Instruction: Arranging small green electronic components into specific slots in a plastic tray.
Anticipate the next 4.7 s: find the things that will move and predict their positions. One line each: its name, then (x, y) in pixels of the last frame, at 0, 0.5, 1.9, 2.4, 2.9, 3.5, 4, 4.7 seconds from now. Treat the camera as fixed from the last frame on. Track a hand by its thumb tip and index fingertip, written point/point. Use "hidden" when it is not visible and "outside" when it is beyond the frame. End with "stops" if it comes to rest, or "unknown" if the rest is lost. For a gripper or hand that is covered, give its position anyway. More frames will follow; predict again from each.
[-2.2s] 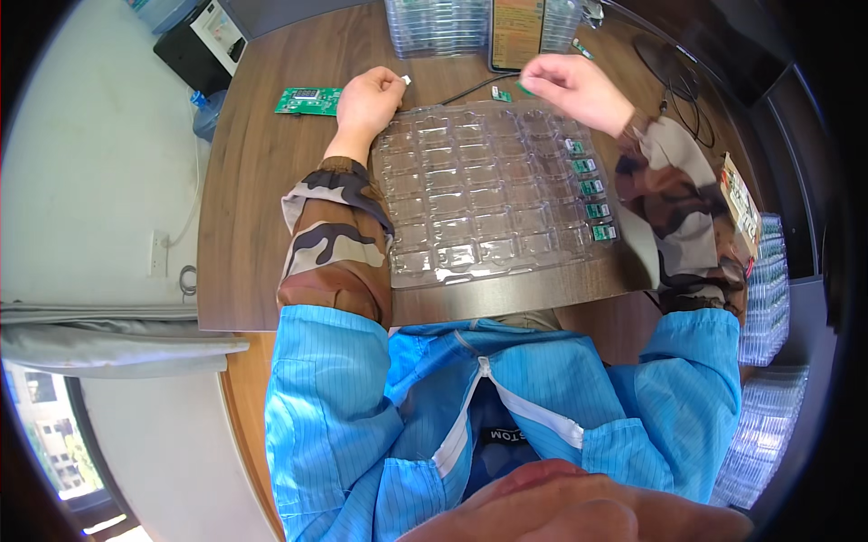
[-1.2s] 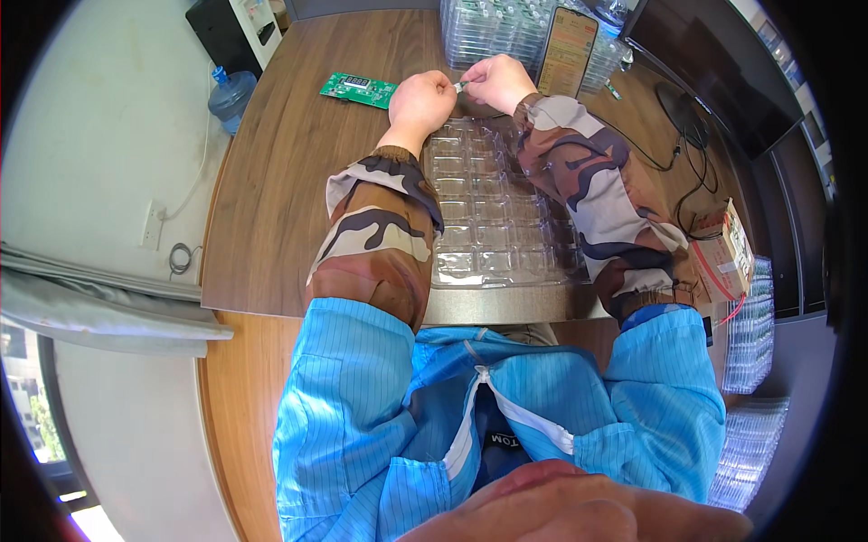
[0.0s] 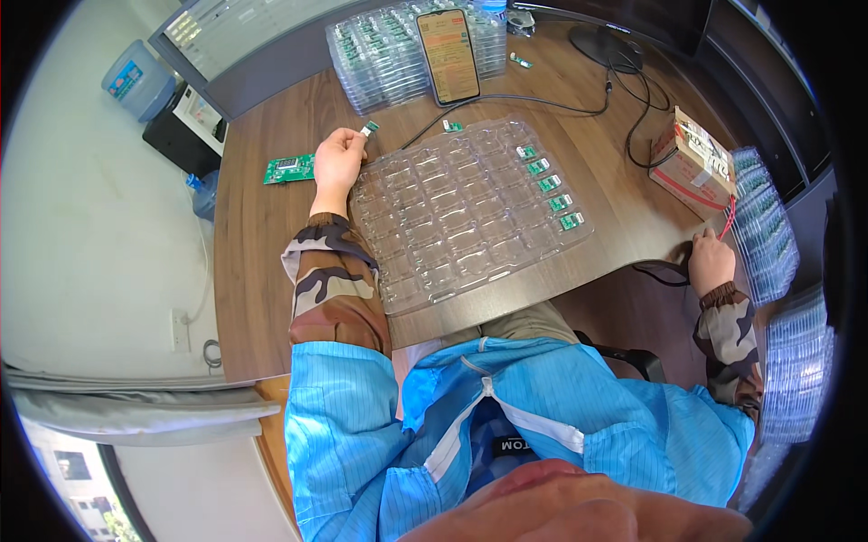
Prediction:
small green circuit module: (370, 127) hidden (368, 131) (369, 138) (368, 135) (359, 135) (353, 132) (351, 133)
small green circuit module: (453, 126) (453, 126) (453, 126) (453, 126) (447, 125) (610, 149) (728, 192) (768, 248)
white test cable connector: (365, 133) hidden (362, 136) (364, 143) (362, 140) (353, 140) stops
right hand: (701, 252)/(701, 249) (700, 254)/(700, 240) (656, 167)/(663, 159) (459, 75)/(467, 55) (446, 131)/(442, 122) (451, 111)/(445, 109) (733, 184)/(731, 174) (768, 248)/(771, 254)

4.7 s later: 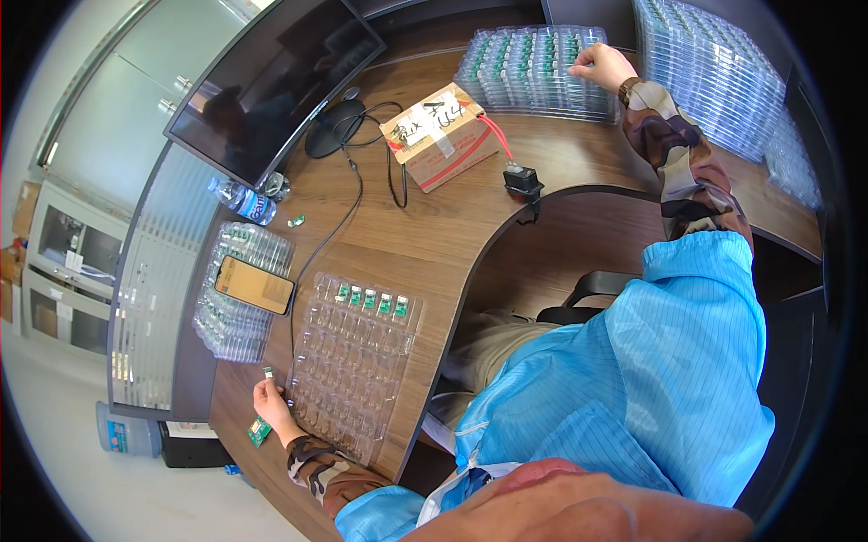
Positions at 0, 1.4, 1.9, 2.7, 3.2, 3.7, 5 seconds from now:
right hand: (570, 70)/(580, 67) (338, 278)/(334, 275) (350, 285)/(341, 283) (344, 282)/(338, 275) (345, 285)/(337, 282) (342, 278)/(336, 278) (342, 292)/(335, 291)

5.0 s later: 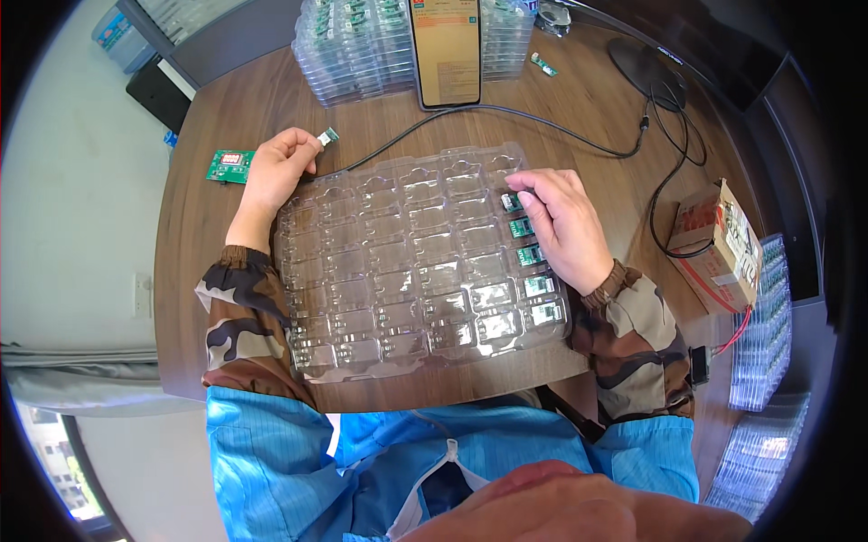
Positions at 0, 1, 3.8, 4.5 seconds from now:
small green circuit module: (330, 135) hidden hidden (348, 124)
white test cable connector: (323, 140) hidden hidden (338, 130)
right hand: (526, 196)/(520, 181) (687, 353)/(699, 325) (694, 331)/(696, 322) (695, 332)/(697, 323)

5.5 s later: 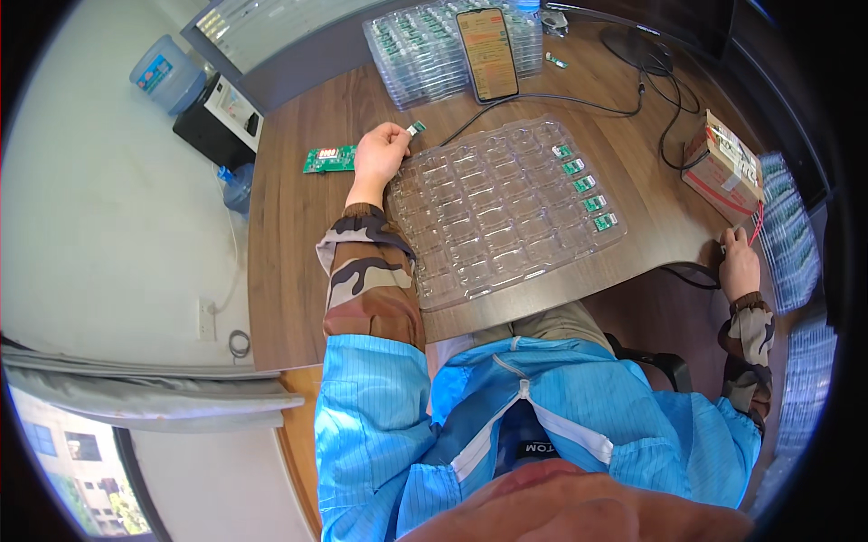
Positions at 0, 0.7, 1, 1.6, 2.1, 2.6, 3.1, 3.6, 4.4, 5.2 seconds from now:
small green circuit module: (418, 127) (424, 123) (418, 125) (457, 119) stops
small green circuit module: (563, 150) (563, 150) (563, 150) (563, 150) (562, 151) (436, 117) (419, 120) (421, 116) (414, 125) (413, 126)
right hand: (733, 257)/(728, 241) (444, 114)/(441, 105) (426, 119)/(424, 117) (536, 105)/(533, 102) (571, 150)/(564, 142) (438, 115)/(427, 113) (423, 117)/(419, 115) (432, 113)/(434, 101) (725, 256)/(725, 248) (726, 256)/(724, 244)

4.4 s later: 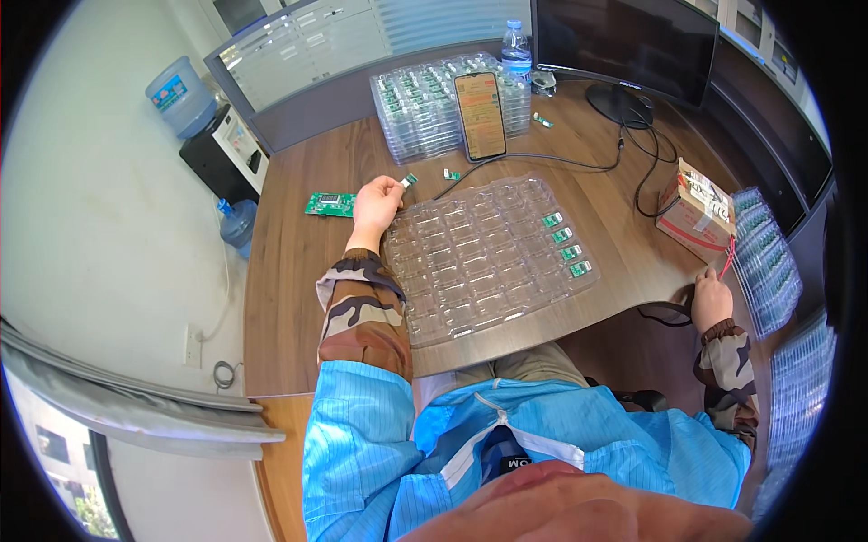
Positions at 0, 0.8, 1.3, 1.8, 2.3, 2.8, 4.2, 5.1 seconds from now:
small green circuit module: (411, 179) (409, 179) (409, 180) (409, 181) (407, 186) (404, 190) (411, 181) (382, 187)
white test cable connector: (404, 183) (403, 183) (404, 185) (402, 185) (402, 189) (399, 193) (405, 185) (378, 190)
left hand: (400, 187)/(399, 192) (399, 188)/(399, 193) (400, 189)/(399, 193) (398, 188)/(398, 193) (398, 192)/(397, 197) (395, 195)/(394, 202) (399, 190)/(398, 193) (382, 189)/(382, 193)
right hand: (703, 294)/(703, 287) (703, 294)/(701, 282) (704, 295)/(701, 286) (706, 299)/(703, 286) (562, 174)/(563, 152) (488, 134)/(493, 113) (448, 178)/(439, 174) (649, 269)/(646, 259)

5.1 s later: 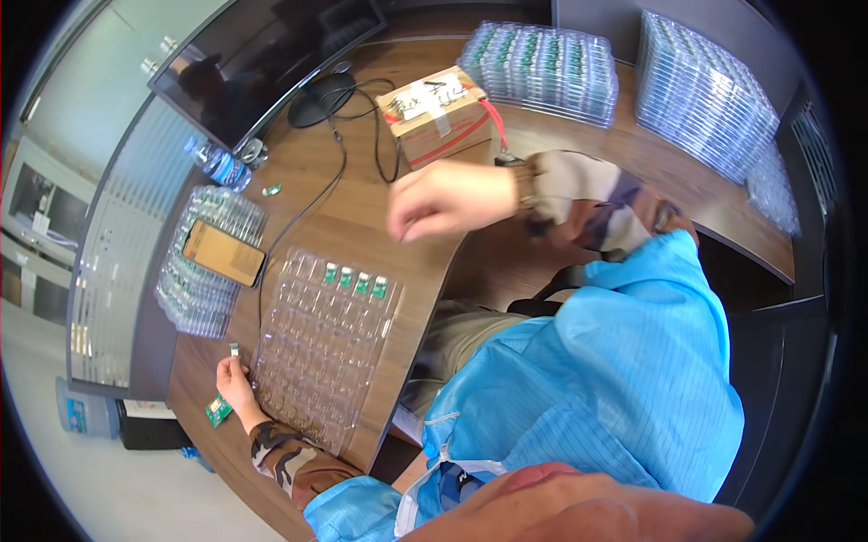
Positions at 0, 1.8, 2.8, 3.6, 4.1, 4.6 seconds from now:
small green circuit module: (235, 348) hidden (242, 340) stops
white test cable connector: (235, 354) hidden (241, 347) stops
right hand: (417, 236)/(408, 232) (606, 50)/(611, 50) (384, 122)/(371, 116) (320, 221)/(323, 226) (315, 220)/(323, 234) (313, 227)/(318, 239)

